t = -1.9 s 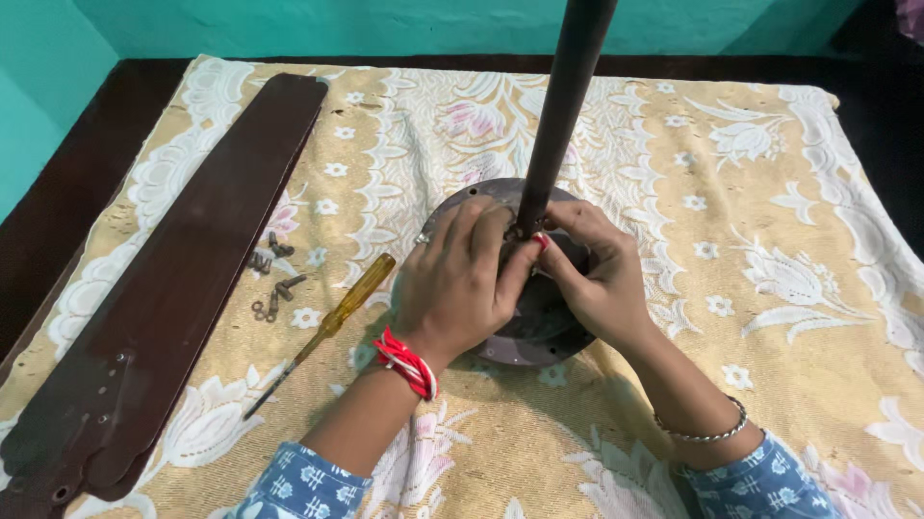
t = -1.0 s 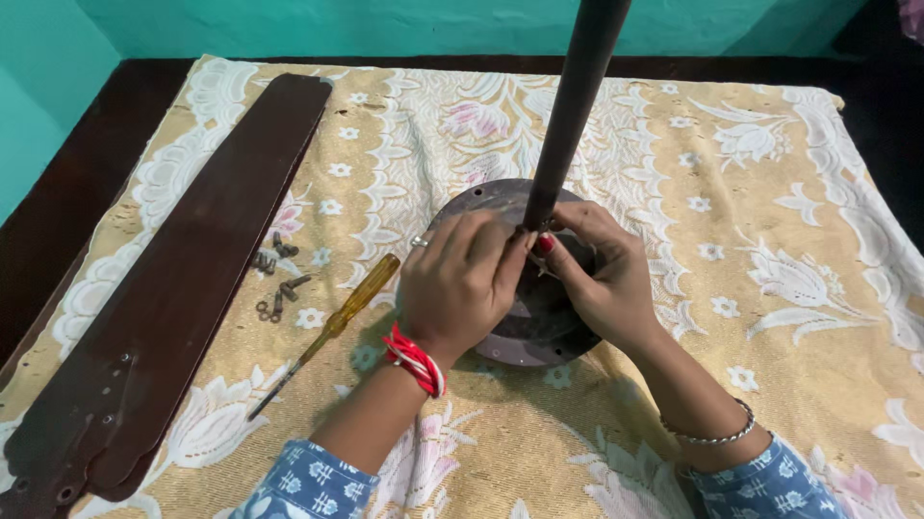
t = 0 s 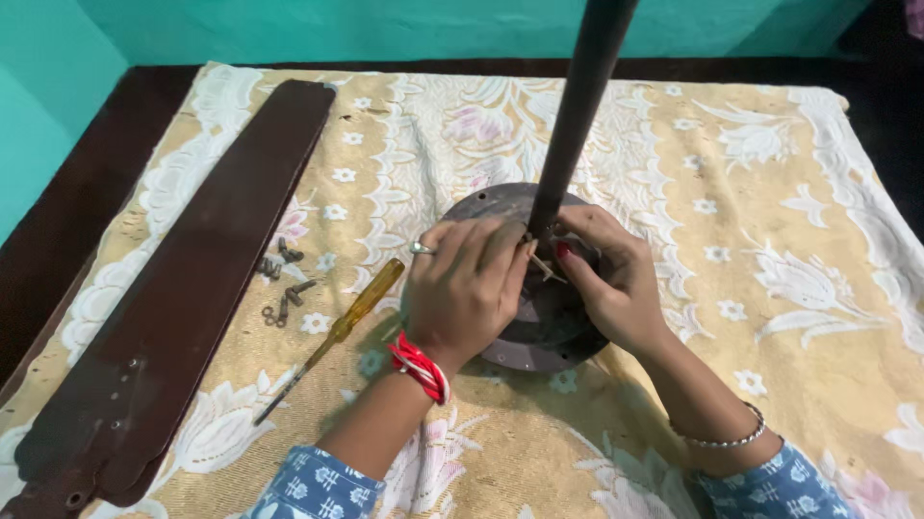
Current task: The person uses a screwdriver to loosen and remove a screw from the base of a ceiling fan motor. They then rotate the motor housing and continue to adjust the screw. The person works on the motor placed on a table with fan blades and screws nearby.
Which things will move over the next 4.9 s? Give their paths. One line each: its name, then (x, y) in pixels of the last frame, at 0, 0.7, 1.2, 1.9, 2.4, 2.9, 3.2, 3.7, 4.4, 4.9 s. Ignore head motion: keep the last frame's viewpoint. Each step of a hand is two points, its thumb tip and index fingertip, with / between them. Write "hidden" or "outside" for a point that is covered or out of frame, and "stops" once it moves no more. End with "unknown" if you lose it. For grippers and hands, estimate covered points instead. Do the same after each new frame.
right hand: (565, 254)/(549, 216) (565, 251)/(549, 212) (565, 233)/(552, 209) (569, 228)/(557, 207) (563, 234)/(557, 195) stops

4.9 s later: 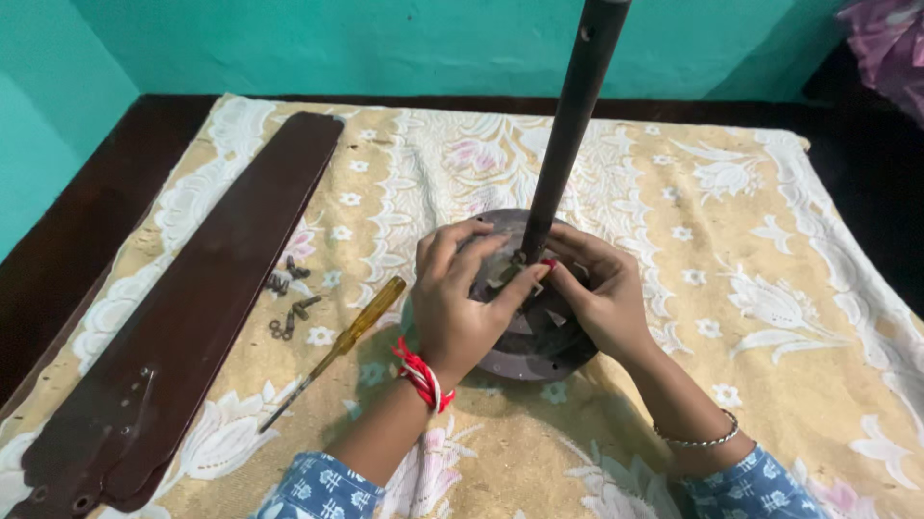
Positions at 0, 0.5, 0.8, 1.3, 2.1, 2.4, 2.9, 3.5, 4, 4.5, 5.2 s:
left hand: (527, 267)/(507, 247) (524, 268)/(512, 246) (528, 270)/(503, 252) (528, 270)/(507, 257) (521, 269)/(506, 254) (523, 266)/(516, 248) (521, 263)/(521, 253) (517, 271)/(502, 237) (544, 273)/(524, 238) (539, 279)/(534, 258) (531, 264)/(530, 248)
right hand: (551, 264)/(546, 226) (550, 265)/(543, 226) (550, 264)/(543, 227) (550, 266)/(543, 228) (549, 267)/(545, 229) (551, 266)/(546, 228) (549, 267)/(545, 228) (570, 247)/(564, 220) (659, 211)/(570, 224) (638, 210)/(575, 228) (609, 233)/(566, 234)

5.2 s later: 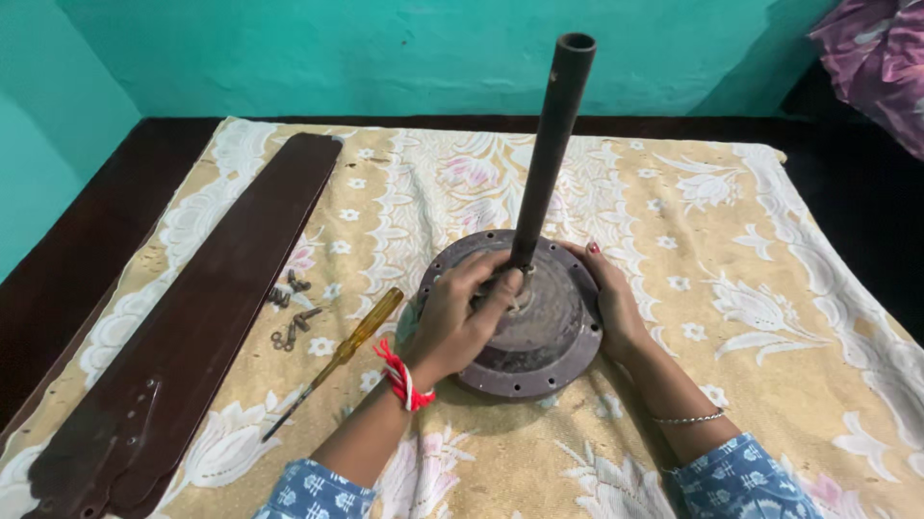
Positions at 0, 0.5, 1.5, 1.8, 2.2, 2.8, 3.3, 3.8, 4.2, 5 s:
left hand: (519, 278)/(518, 262) (418, 266)/(424, 244) (446, 302)/(426, 272) (425, 291)/(427, 272) (428, 296)/(429, 273) (420, 298)/(434, 276) (424, 297)/(434, 274) (429, 295)/(432, 269) (438, 299)/(439, 275) (440, 306)/(440, 281)
right hand: (594, 247)/(555, 248) (601, 266)/(563, 264) (629, 258)/(585, 245) (595, 289)/(597, 247) (497, 373)/(556, 286) (495, 450)/(481, 360) (569, 418)/(593, 326) (562, 347)/(593, 284) (617, 314)/(604, 290) (578, 338)/(605, 279)

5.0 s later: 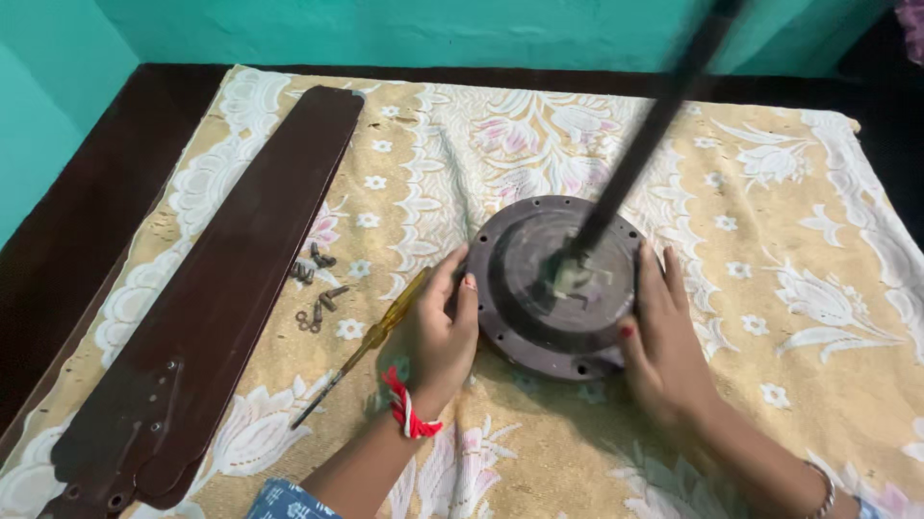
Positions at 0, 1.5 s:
left hand: (471, 277)/(471, 249) (502, 305)/(493, 242)
right hand: (627, 316)/(654, 250) (511, 434)/(500, 348)

